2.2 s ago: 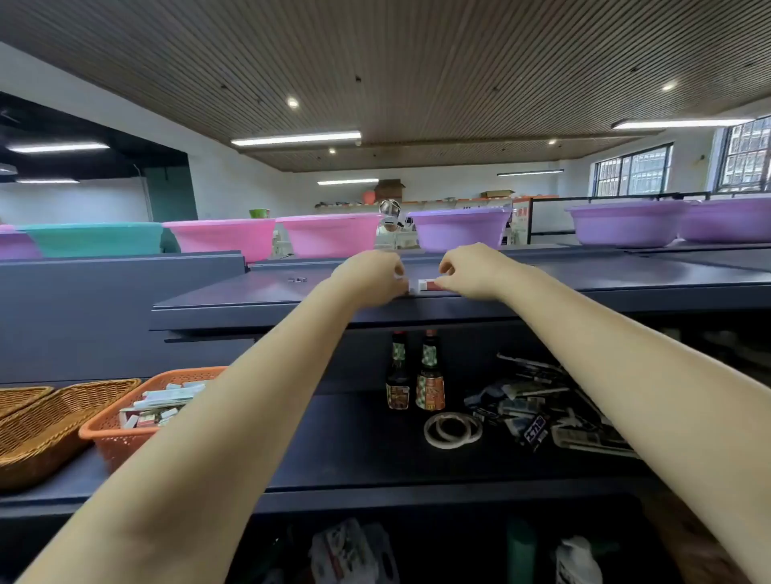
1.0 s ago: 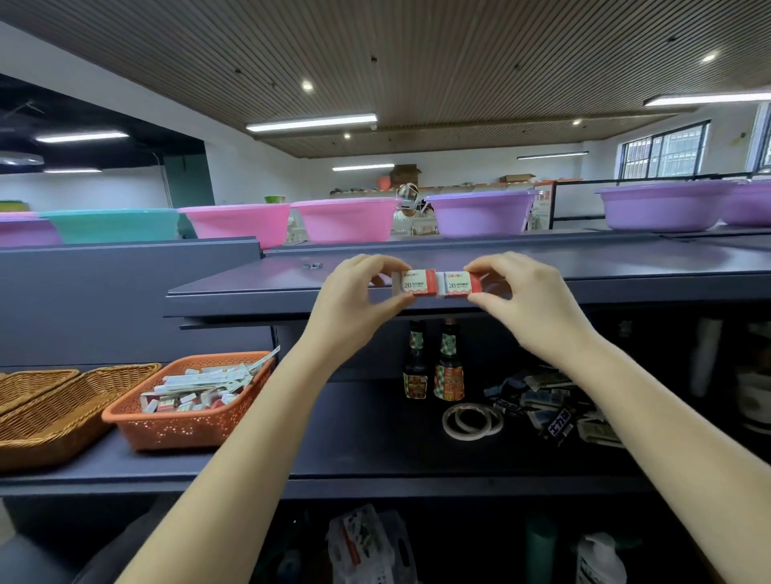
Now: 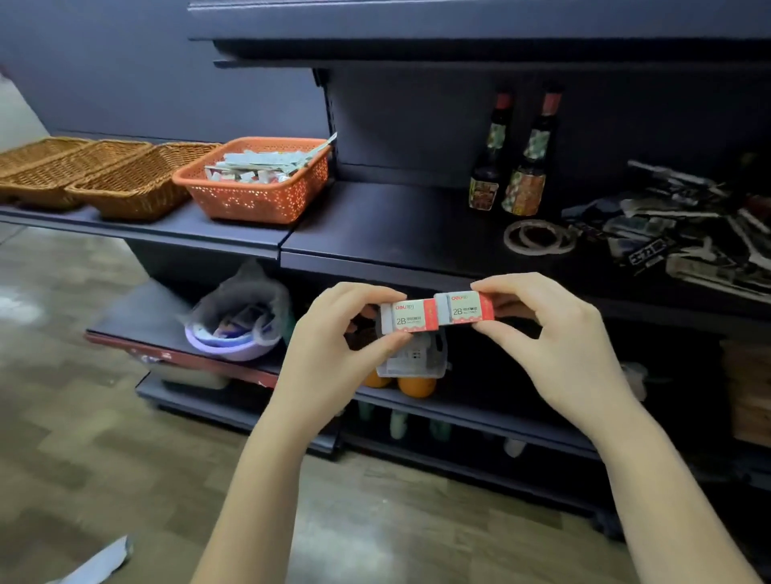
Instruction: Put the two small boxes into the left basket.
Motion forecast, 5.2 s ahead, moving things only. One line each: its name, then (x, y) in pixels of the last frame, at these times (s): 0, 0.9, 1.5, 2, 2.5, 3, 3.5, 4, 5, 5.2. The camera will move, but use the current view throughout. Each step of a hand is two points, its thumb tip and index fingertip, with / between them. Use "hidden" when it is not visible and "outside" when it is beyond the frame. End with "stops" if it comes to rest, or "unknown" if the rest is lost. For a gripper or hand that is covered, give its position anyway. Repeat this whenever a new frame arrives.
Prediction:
small red and white eraser box: (410, 315) outside outside outside outside outside outside outside outside outside
small red and white eraser box: (464, 307) (46, 302) outside outside outside outside outside outside (61, 153) (67, 153)
left hand: (405, 335)/(407, 297) outside outside outside outside outside outside outside (1, 134)/(8, 125) (25, 139)/(33, 131)
right hand: (473, 324)/(467, 287) (56, 312)/(32, 288) outside outside outside outside outside outside (56, 151)/(71, 148) (62, 151)/(77, 148)

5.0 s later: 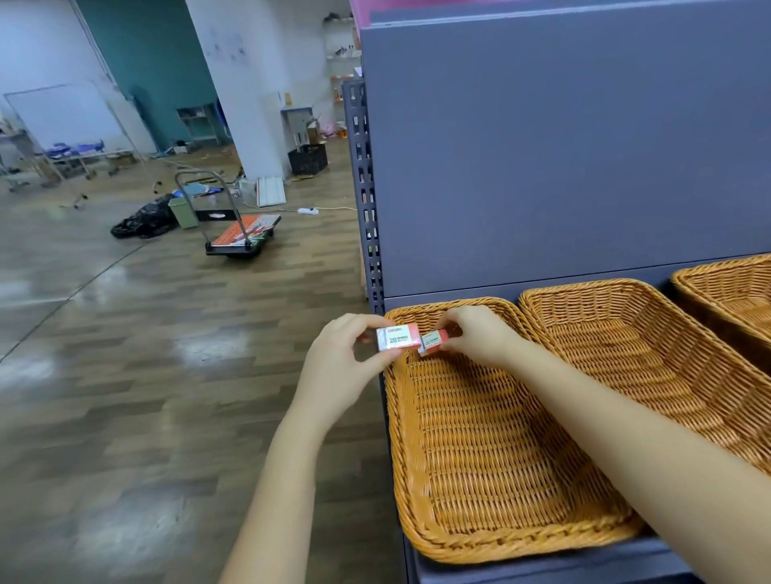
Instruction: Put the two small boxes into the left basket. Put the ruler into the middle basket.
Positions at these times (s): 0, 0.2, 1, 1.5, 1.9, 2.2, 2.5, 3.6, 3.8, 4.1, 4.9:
small red and white eraser box: (399, 336) (407, 331) (427, 346) (431, 345) (432, 345) (438, 345) (446, 347) (478, 354) hidden hidden hidden
small red and white eraser box: (434, 342) (442, 337) (455, 334) (453, 340) (453, 344) (452, 344) (462, 344) (470, 345) (470, 345) hidden hidden
left hand: (400, 348)/(396, 322) (410, 339)/(403, 315) (420, 338)/(411, 324) (423, 342)/(411, 325) (424, 342)/(417, 318) (437, 334)/(417, 321) (457, 330)/(441, 323) outside outside outside outside
right hand: (432, 341)/(433, 324) (441, 337)/(444, 321) (454, 331)/(456, 316) (453, 337)/(454, 324) (458, 339)/(457, 326) (456, 335)/(456, 324) (463, 327)/(462, 316) outside outside outside outside

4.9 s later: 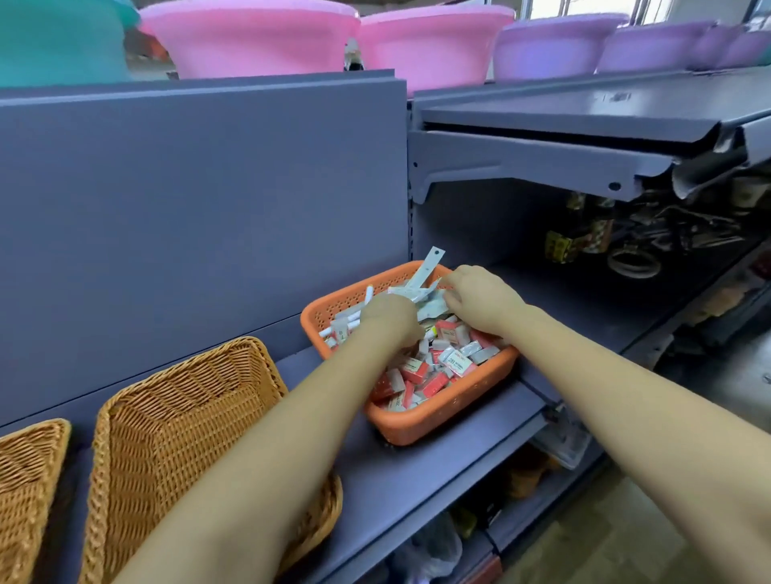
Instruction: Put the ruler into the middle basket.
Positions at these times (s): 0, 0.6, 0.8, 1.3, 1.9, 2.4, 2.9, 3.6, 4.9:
bunch of rulers in white sleeves: (422, 301) (419, 305) (426, 297) (432, 290) (429, 290) (393, 239) (394, 231) (410, 269) outside
left hand: (422, 324)/(400, 318) (421, 318)/(397, 315) (428, 308)/(403, 302) (442, 307)/(429, 294) (429, 297)/(419, 294) (407, 220)/(407, 210) (407, 213)/(402, 205) (431, 259)/(430, 278) (18, 334)/(21, 370)
right hand: (448, 290)/(449, 286) (442, 276)/(440, 279) (443, 263)/(442, 266) (464, 253)/(459, 244) (465, 253)/(462, 266) (451, 261)/(457, 286) (448, 266)/(452, 288) (449, 261)/(455, 283) (122, 352)/(140, 352)

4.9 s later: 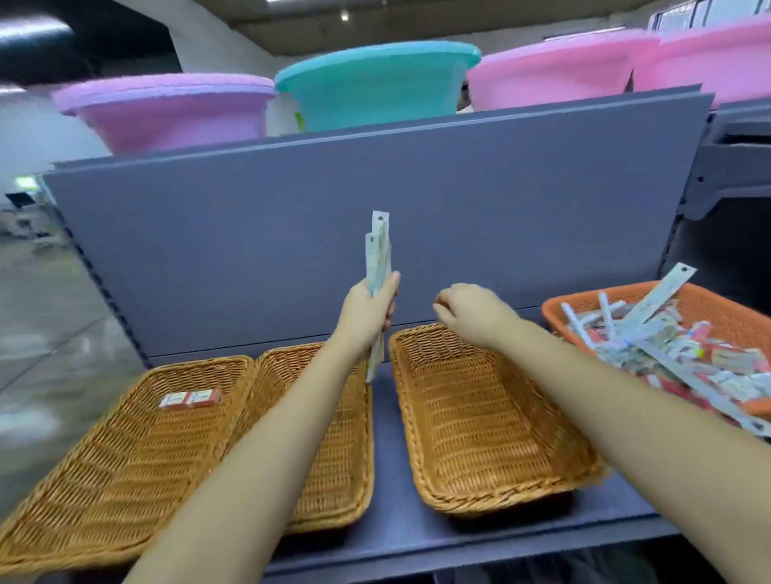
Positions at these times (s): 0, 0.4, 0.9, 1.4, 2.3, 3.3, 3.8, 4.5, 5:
bunch of rulers in white sleeves: (378, 289) (299, 318) (252, 332) (250, 327) (239, 315) (234, 317) (230, 317) (246, 327) (227, 317)
ruler in white sleeve: hidden hidden hidden hidden (215, 325) (260, 376) (182, 364) stops
ruler in white sleeve: hidden hidden hidden hidden hidden hidden hidden (258, 319) (289, 327)
left hand: (397, 272)/(394, 294) (315, 299)/(319, 317) (266, 312)/(272, 330) (254, 307)/(267, 318) (258, 304)/(258, 318) (248, 302)/(252, 318) (244, 301)/(251, 315) (254, 308)/(265, 314) (238, 299)/(246, 319)
right hand: (435, 300)/(436, 304) (339, 335)/(345, 338) (292, 350)/(301, 355) (250, 360)/(259, 357) (305, 333)/(308, 345) (322, 366)/(321, 357) (238, 367)/(250, 359) (272, 359)/(282, 354) (325, 351)/(321, 359)

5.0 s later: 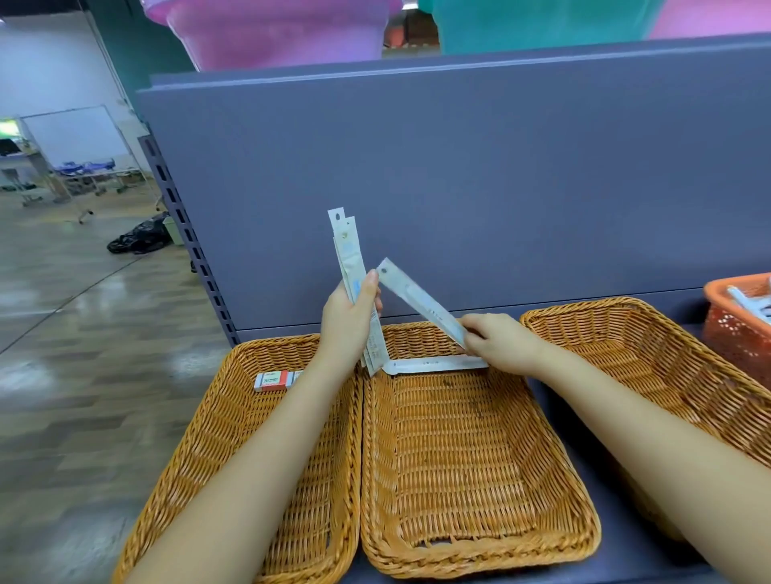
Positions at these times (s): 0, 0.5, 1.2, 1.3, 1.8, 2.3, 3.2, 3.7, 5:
bunch of rulers in white sleeves: (357, 289) (349, 285) (360, 287) (361, 287) (371, 284) (370, 291) (354, 285) (364, 289) (405, 305)
ruler in white sleeve: (424, 303) (423, 369) (428, 380) (429, 380) (419, 376) stops
ruler in white sleeve: hidden hidden hidden hidden hidden (374, 303) (418, 366) (424, 393) (427, 389)
left hand: (370, 267)/(379, 292) (360, 261)/(367, 283) (372, 264)/(379, 288) (374, 265)/(382, 289) (384, 266)/(389, 287) (393, 272)/(386, 290) (363, 262)/(378, 289) (374, 267)/(387, 295) (419, 288)/(419, 312)
right hand: (458, 333)/(454, 342) (449, 350)/(459, 362) (449, 364)/(450, 359) (448, 366)/(449, 361) (373, 329)/(383, 328) (376, 328)/(388, 332) (443, 355)/(447, 366) (442, 376)/(443, 371) (399, 354)/(415, 358)

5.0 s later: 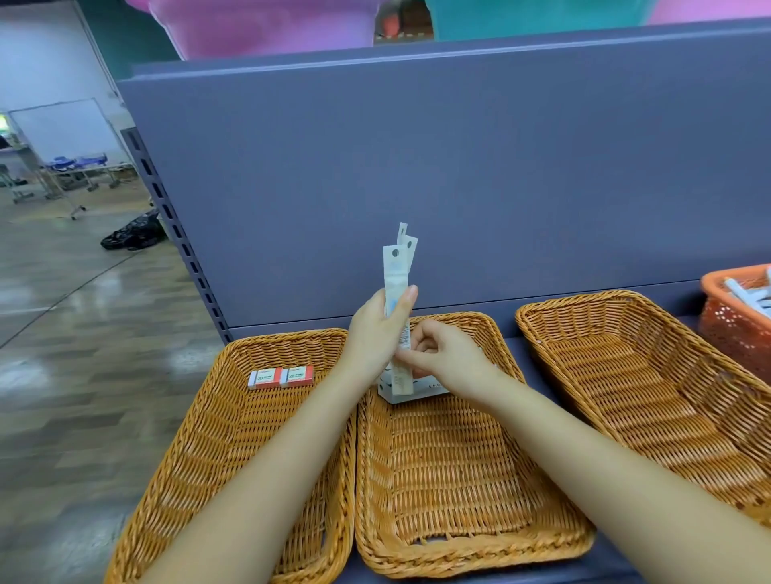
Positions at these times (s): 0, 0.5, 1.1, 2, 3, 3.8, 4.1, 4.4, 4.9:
bunch of rulers in white sleeves: (399, 301) (398, 292) (387, 283) (393, 281) (382, 285) (380, 281) (383, 282) (389, 283) (394, 280)
ruler in white sleeve: (399, 320) (423, 307) (419, 381) (419, 403) stops
ruler in white sleeve: hidden hidden hidden hidden (424, 314) (428, 423) (425, 424) (440, 420) (440, 420)
left hand: (413, 283)/(413, 308) (425, 291)/(411, 308) (382, 269)/(398, 310) (387, 269)/(400, 309) (379, 279)/(401, 297) (381, 273)/(399, 296) (385, 272)/(401, 294) (397, 274)/(404, 301) (395, 273)/(407, 290)
right hand: (393, 351)/(409, 354) (448, 333)/(461, 329) (445, 363)/(458, 376) (422, 368)/(424, 367) (438, 318)/(421, 330) (438, 399)/(443, 404) (433, 404)/(435, 407) (402, 355)/(402, 359) (387, 307)/(378, 316)

